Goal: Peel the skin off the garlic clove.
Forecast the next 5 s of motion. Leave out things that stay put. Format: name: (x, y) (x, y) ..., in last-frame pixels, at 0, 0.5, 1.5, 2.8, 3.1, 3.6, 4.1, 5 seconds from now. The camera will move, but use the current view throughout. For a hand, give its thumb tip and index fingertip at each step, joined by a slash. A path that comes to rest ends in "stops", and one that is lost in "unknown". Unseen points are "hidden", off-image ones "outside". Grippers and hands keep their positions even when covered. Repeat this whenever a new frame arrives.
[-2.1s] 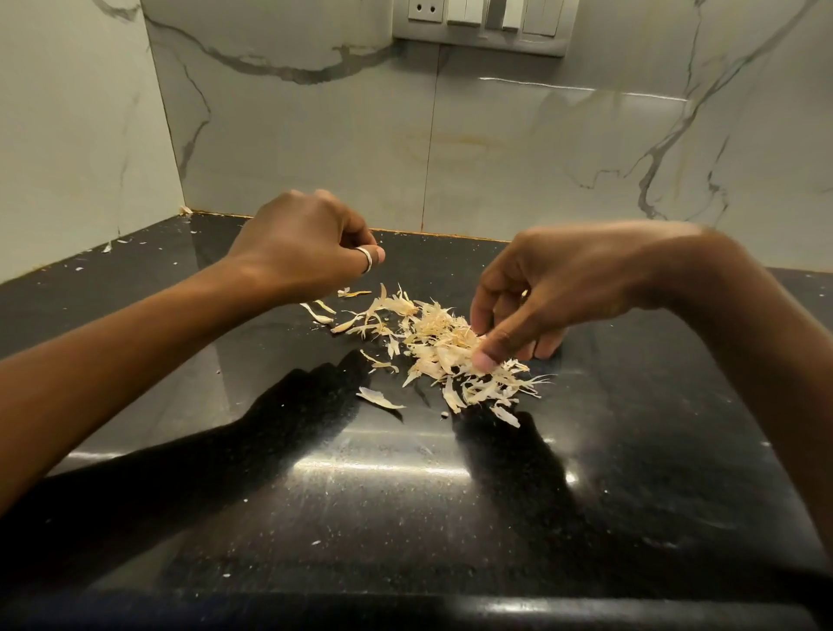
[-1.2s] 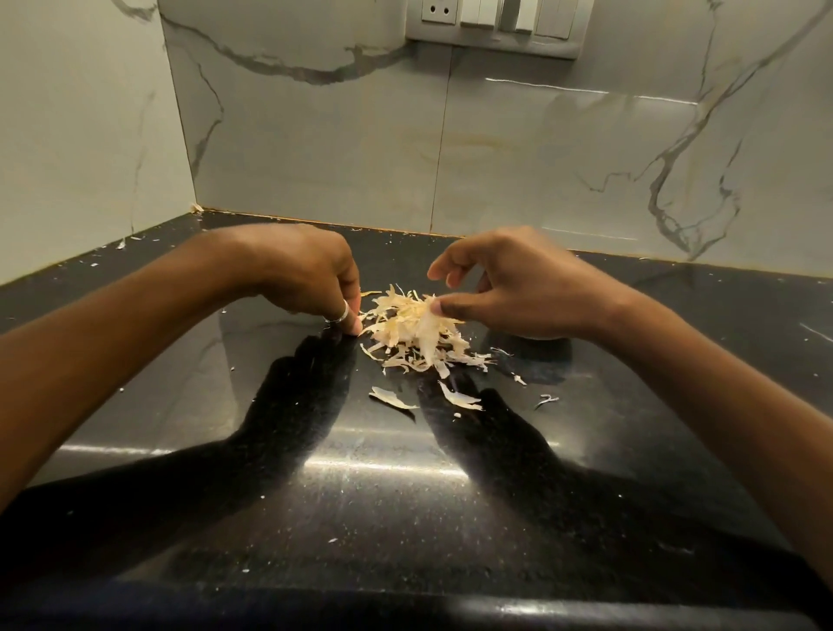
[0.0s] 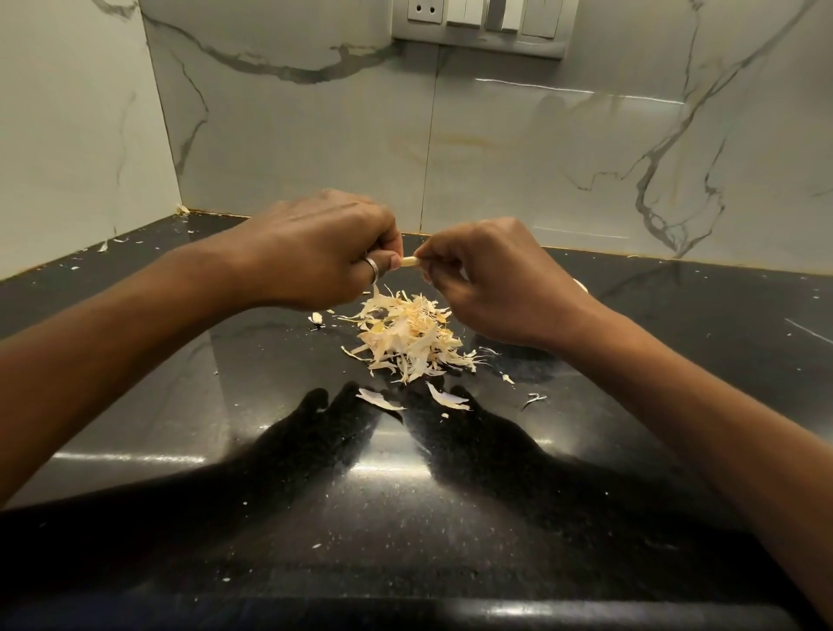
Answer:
small garlic clove: (409, 261) (422, 256) (424, 238) (426, 250) (432, 247) (435, 232) (437, 236) (423, 238)
left hand: (397, 261)/(397, 263) (424, 253)/(419, 258) (417, 251)/(419, 246) (420, 254)/(422, 247) (425, 253)/(428, 247) (424, 245)/(433, 218) (404, 214)/(412, 204) (416, 248)/(416, 219)
right hand: (430, 260)/(424, 275) (430, 248)/(443, 282) (438, 228)/(426, 243) (423, 245)/(432, 275) (432, 246)/(438, 279) (434, 244)/(431, 260) (444, 242)/(434, 263) (427, 256)/(424, 237)

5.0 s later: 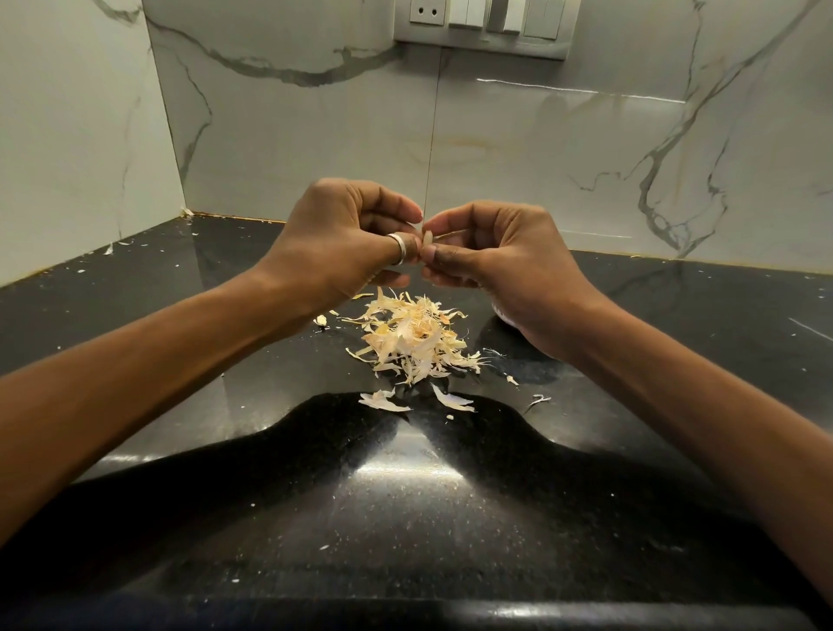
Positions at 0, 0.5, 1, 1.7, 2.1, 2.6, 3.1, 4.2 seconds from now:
left hand: (421, 250)/(420, 221) (423, 251)/(421, 218) (426, 247)/(418, 212) (426, 253)/(419, 216) (403, 231)/(406, 217) (425, 246)/(418, 243) (423, 245)/(418, 247) (422, 243)/(419, 259)

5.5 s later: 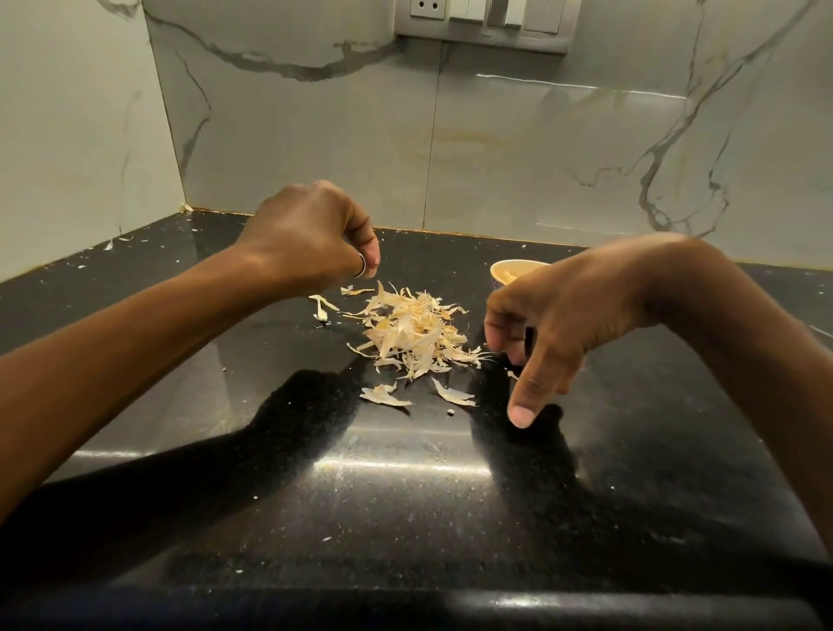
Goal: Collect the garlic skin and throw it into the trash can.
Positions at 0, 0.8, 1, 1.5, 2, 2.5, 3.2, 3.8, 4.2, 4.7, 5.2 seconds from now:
pile of papery garlic skins: (411, 330) (409, 329) (400, 326) (385, 327) (380, 329) (384, 339) (383, 346) (352, 331) (357, 341) (347, 325) (347, 328)
left hand: (370, 263)/(378, 265) (362, 348)/(349, 347) (343, 333)/(335, 333) (360, 209)/(342, 258) (349, 181)/(361, 250) (385, 221)/(397, 288) (309, 214)/(343, 257) (344, 225)/(365, 256) (351, 231)/(357, 256) (314, 210)/(339, 258) (289, 204)/(335, 250)
right hand: (522, 423)/(496, 362) (551, 405)/(533, 372) (458, 365)/(451, 340) (402, 263)/(425, 295) (403, 226)/(401, 275) (378, 254)/(377, 299) (427, 276)/(409, 281) (298, 367)/(334, 280) (326, 342)/(334, 321) (327, 321)/(352, 323) (328, 315)/(360, 339)

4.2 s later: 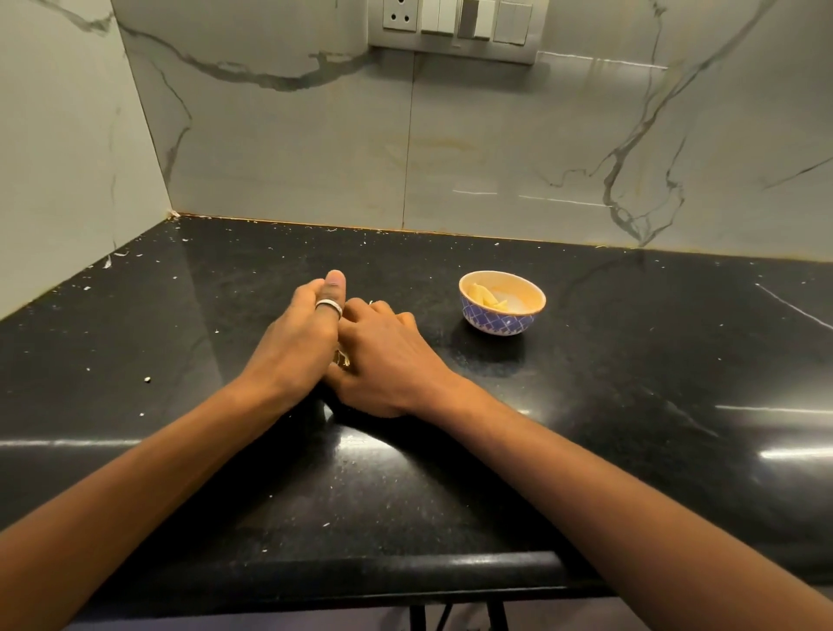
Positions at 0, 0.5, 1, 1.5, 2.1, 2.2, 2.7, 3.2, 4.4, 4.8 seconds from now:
pile of papery garlic skins: (344, 354) (334, 343) (334, 343) (355, 277) (331, 286) (332, 285) (334, 289) (346, 295) (484, 350) outside
left hand: (334, 267)/(340, 279) (302, 254)/(324, 287) (279, 248)/(320, 278) (266, 256)/(334, 254) (295, 263)/(339, 254) (295, 259)/(338, 243) (296, 265)/(339, 241) (299, 262)/(337, 245) (374, 266)/(488, 269) (778, 477)/(820, 494)
right hand: (317, 359)/(323, 337) (316, 341)/(338, 339) (317, 334)/(345, 354) (339, 242)/(349, 259) (287, 233)/(312, 283) (278, 221)/(320, 286) (339, 257)/(321, 246) (366, 246)/(345, 238) (526, 259)/(474, 240) outside/(832, 493)

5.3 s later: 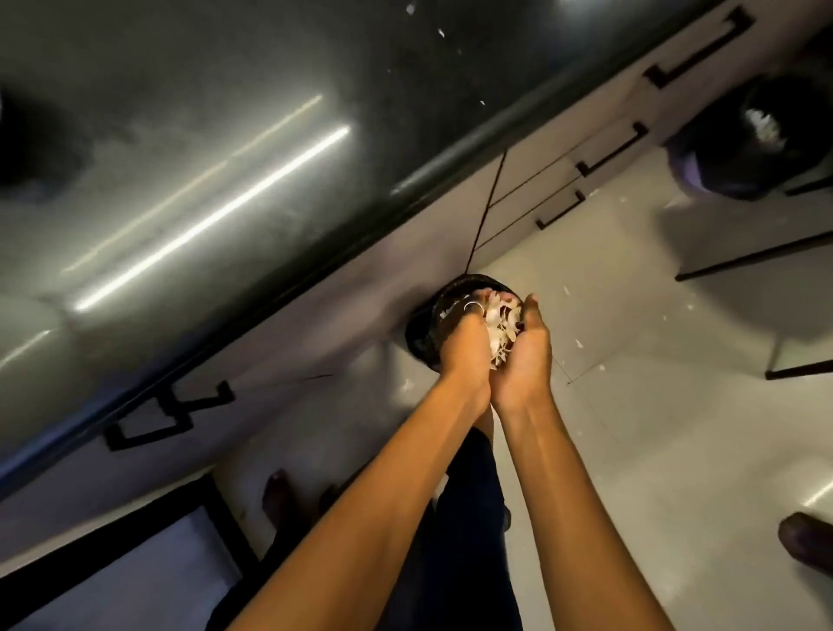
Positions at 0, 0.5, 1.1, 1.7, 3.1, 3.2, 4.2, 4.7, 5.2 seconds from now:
pile of papery garlic skins: (501, 327) (476, 326) (477, 316) (455, 328) stops
left hand: (491, 308)/(508, 309) (485, 321)/(487, 328) (472, 305)/(479, 313) (470, 302)/(492, 312) outside outside outside outside outside
right hand: (520, 297)/(489, 298) (501, 320)/(486, 316) (500, 327)/(499, 320) (478, 307)/(465, 309) outside outside outside outside outside

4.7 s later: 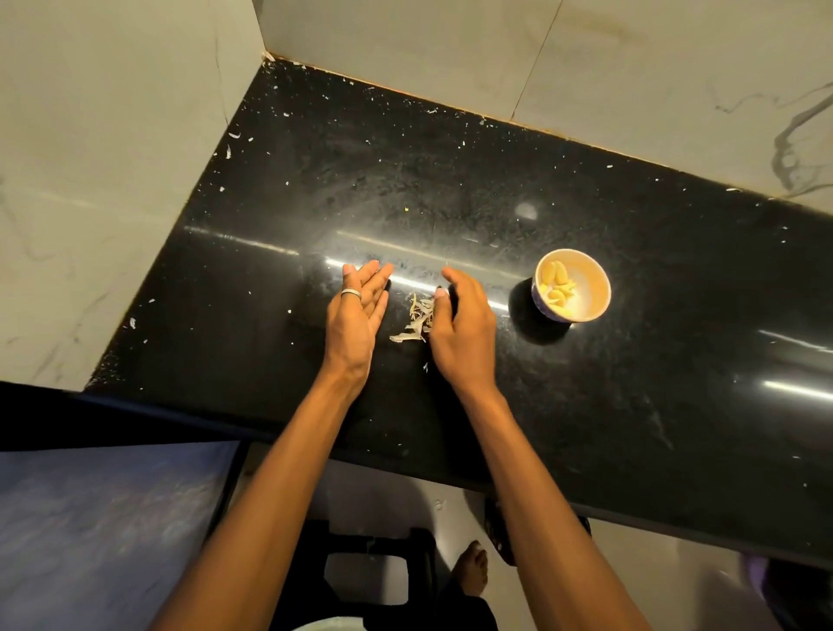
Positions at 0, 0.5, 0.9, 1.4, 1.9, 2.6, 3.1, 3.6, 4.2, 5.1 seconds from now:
small bunch of garlic skin scraps: (418, 320) (428, 316) (429, 331) (428, 324) (381, 320) (355, 315) (353, 316) (354, 316) (356, 314) (365, 321)
left hand: (349, 268)/(378, 265) (345, 266)/(377, 262) (344, 265)/(379, 263) (344, 269)/(398, 271) (361, 291)/(405, 278) (334, 291)/(378, 276) (329, 289)/(374, 276) (330, 290)/(377, 280) (330, 287)/(379, 277) (340, 286)/(384, 275)
right hand: (441, 291)/(445, 272) (420, 328)/(420, 313) (427, 363)/(414, 323) (440, 342)/(440, 343) (406, 314)/(388, 300) (418, 337)/(440, 299) (429, 340)/(425, 327) (437, 332)/(433, 307) (433, 358)/(417, 350) (446, 321)/(440, 303)

